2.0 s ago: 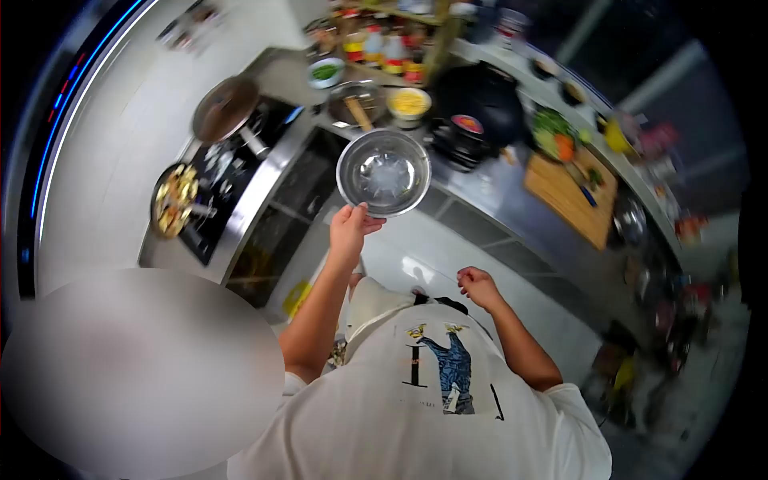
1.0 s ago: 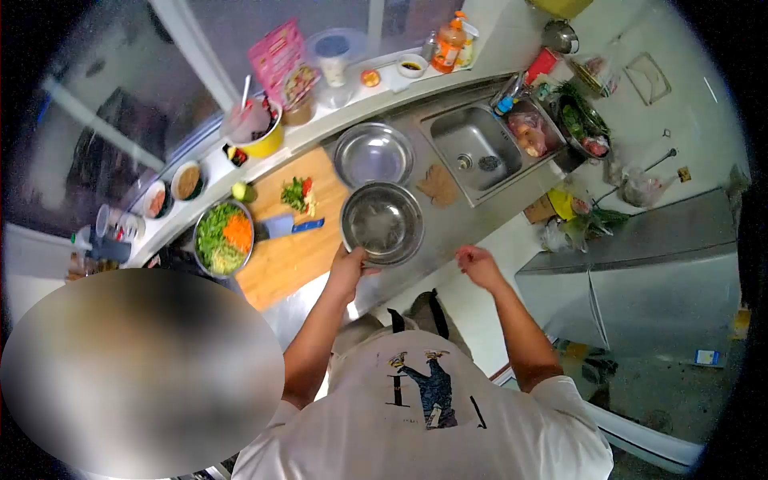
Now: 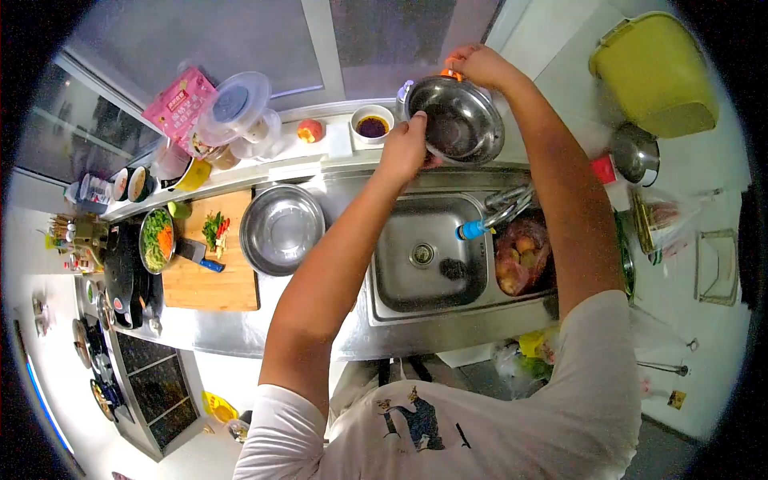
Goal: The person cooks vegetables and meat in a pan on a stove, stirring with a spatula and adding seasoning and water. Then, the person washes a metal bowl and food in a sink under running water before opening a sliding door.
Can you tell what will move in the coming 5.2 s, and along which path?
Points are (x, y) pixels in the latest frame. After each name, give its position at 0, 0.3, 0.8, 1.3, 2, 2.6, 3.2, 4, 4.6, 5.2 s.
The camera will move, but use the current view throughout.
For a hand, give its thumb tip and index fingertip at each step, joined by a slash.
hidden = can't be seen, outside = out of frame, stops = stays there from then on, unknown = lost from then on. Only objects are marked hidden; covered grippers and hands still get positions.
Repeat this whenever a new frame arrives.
small steel bowl: (452, 120) (456, 123) (389, 219) (407, 252) (426, 254) (424, 239) (436, 240) (427, 228) (427, 237) (426, 241)
steel wool scrubber: (452, 269) (452, 269) (452, 269) (446, 256) (428, 241) (426, 244) (432, 236) (422, 256) (425, 262) (432, 266)
left hand: (421, 111)/(430, 135) (422, 112)/(431, 133) (356, 226)/(360, 224) (394, 254)/(381, 247) (412, 251)/(405, 244) (404, 236)/(401, 233) (418, 238)/(413, 234) (404, 228)/(406, 233) (410, 239)/(403, 243) (408, 236)/(398, 241)
right hand: (450, 69)/(452, 63) (443, 70)/(445, 71) (481, 251)/(481, 249) (441, 263)/(444, 255) (427, 252)/(427, 249) (478, 250)/(481, 238) (431, 253)/(429, 243) (419, 267)/(417, 252) (425, 272)/(420, 262) (435, 268)/(429, 261)

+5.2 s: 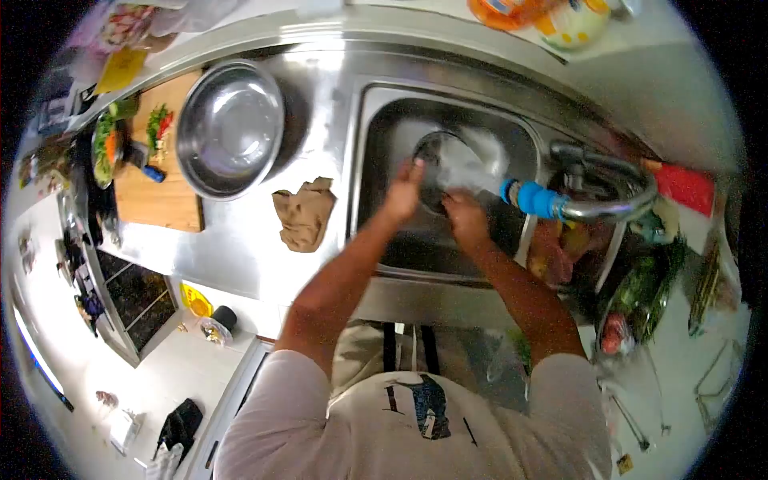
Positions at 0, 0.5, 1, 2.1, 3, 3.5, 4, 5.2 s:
small steel bowl: (449, 170) (450, 172) (450, 166) (447, 166) (442, 168) (453, 181) (437, 205) (439, 192)
steel wool scrubber: (448, 204) (445, 202) (440, 199) (444, 201) (441, 179) hidden hidden hidden
left hand: (423, 159)/(408, 157) (428, 167)/(419, 147) (429, 162)/(417, 148) (432, 163)/(420, 158) (418, 165)/(410, 158) (424, 173)/(417, 161) (415, 194)/(421, 176) (429, 168)/(433, 159)
right hand: (451, 207)/(446, 195) (436, 213)/(430, 197) (440, 210)/(436, 197) (448, 210)/(443, 200) (437, 198)/(439, 179) (434, 174)/(441, 157) (442, 173)/(437, 156) (452, 175)/(452, 168)

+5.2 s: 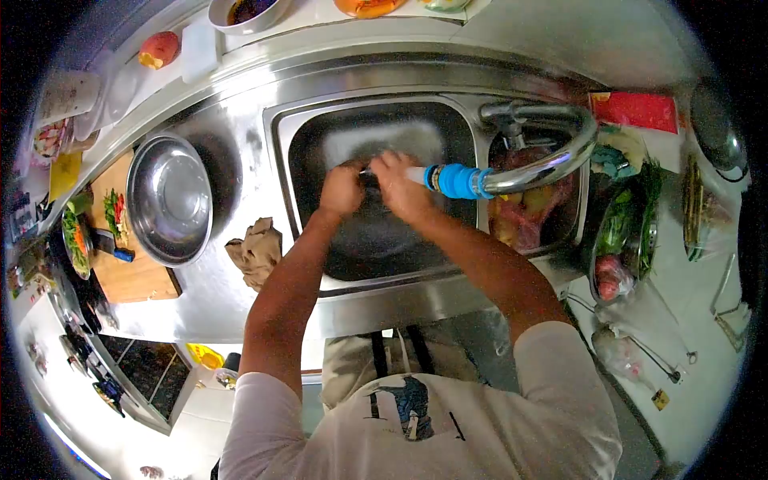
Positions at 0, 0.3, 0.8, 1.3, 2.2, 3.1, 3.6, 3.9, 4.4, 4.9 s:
small steel bowl: (378, 196) (373, 167) (404, 153) (399, 164) (417, 159) (377, 169) (377, 163) (382, 178) (374, 188) (375, 170)
left hand: (363, 175)/(365, 164) (343, 165)/(349, 177) (400, 148)/(394, 148) (390, 194)/(381, 191) (413, 157)/(406, 154) (357, 152)/(372, 170) (337, 156)/(362, 164) (354, 156)/(374, 177) (356, 153)/(366, 178) (352, 173)/(367, 176)
right hand: (384, 176)/(381, 169) (400, 185)/(404, 183) (431, 185)/(438, 178) (410, 166)/(422, 153) (448, 153)/(450, 143) (376, 167)/(376, 147) (385, 168)/(390, 146) (377, 168)/(371, 150) (379, 166)/(371, 148) (411, 171)/(400, 171)

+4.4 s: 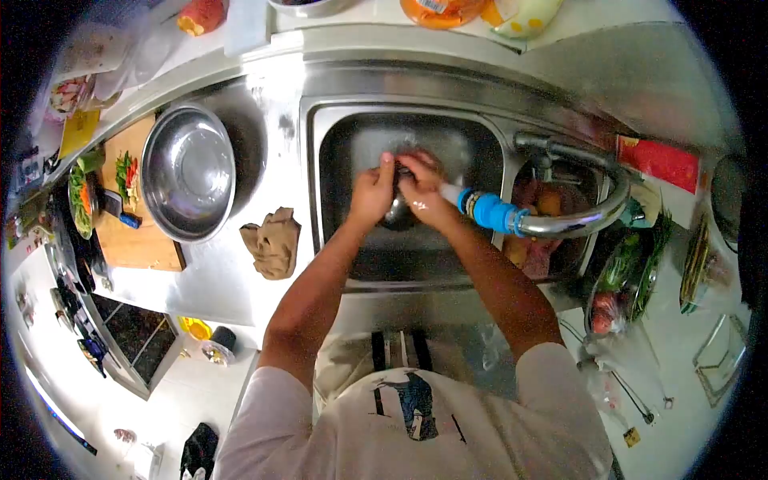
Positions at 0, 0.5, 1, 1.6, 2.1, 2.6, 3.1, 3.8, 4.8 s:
small steel bowl: (401, 194) (405, 178) (400, 180) (399, 174) (439, 190) (450, 168) (414, 188) (416, 190) (438, 189)
steel wool scrubber: hidden (430, 215) (428, 165) (440, 167) (444, 209) hidden hidden hidden (447, 212)
left hand: (390, 157)/(393, 183) (383, 177)/(396, 181) (363, 155)/(383, 174) (360, 153)/(380, 178) (446, 168)/(436, 172) (417, 170)/(411, 135) (395, 194)/(395, 201) (386, 186)/(383, 172) (448, 180)/(450, 164)
right hand: (409, 174)/(404, 155) (437, 182)/(425, 179) (424, 160)/(428, 138) (428, 160)/(420, 154) (461, 173)/(437, 175) (465, 198)/(468, 188) (446, 185)/(459, 167) (398, 200)/(393, 180) (450, 175)/(439, 173)

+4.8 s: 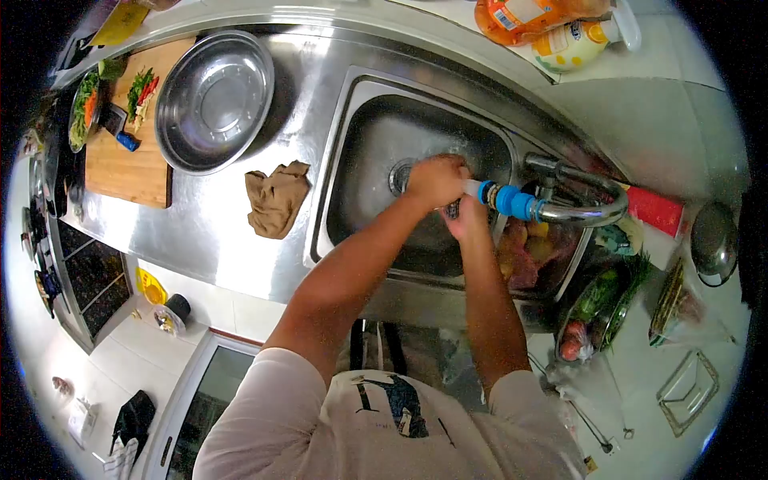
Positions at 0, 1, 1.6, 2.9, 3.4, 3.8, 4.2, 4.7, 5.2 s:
small steel bowl: (449, 186) (427, 178) (422, 188) (409, 179) (449, 166) (429, 171) (455, 188) (448, 178) (414, 192)
steel wool scrubber: (452, 209) (431, 190) (428, 177) (444, 230) (410, 212) stops
left hand: (463, 177)/(466, 165) (406, 155)/(402, 156) (401, 167)/(402, 163) (383, 163)/(382, 172) (442, 175)/(441, 177) (412, 173)/(399, 169) (439, 168)/(429, 163) (418, 174)/(410, 180) (381, 202)/(382, 177)
right hand: (462, 176)/(450, 174) (424, 196)/(430, 179) (423, 185)/(432, 174) (441, 240)/(444, 229) (435, 182)/(472, 164) (459, 151)/(462, 141) (484, 206)/(496, 193) (513, 193)/(508, 187) (518, 210)/(532, 189)

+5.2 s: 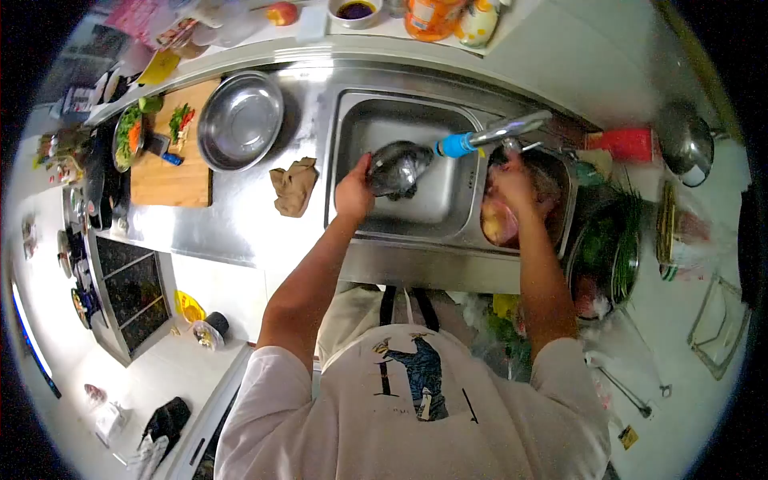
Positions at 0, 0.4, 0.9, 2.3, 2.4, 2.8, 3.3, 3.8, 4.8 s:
small steel bowl: (397, 168) (407, 187) (414, 182) (423, 190) (419, 188) (392, 173) (375, 160) (286, 191) (282, 192)
brown cloth: (294, 186) (294, 186) (309, 148) (420, 95) (370, 92) (332, 176) (295, 238) (254, 226) (359, 238)
left hand: (373, 179)/(371, 160) (381, 204)/(383, 176) (314, 161)/(307, 140) (419, 105)/(434, 93) (375, 104)/(389, 87) (334, 188)/(337, 165) (288, 255)/(285, 231) (245, 242)/(241, 230) (332, 233)/(346, 232)
right hand: (489, 169)/(500, 150) (447, 196)/(443, 169) (442, 201)/(445, 192) (444, 224)/(455, 201) (442, 220)/(453, 193) (429, 201)/(436, 183) (404, 189)/(408, 187) (315, 197)/(324, 201) (358, 220)/(364, 213)

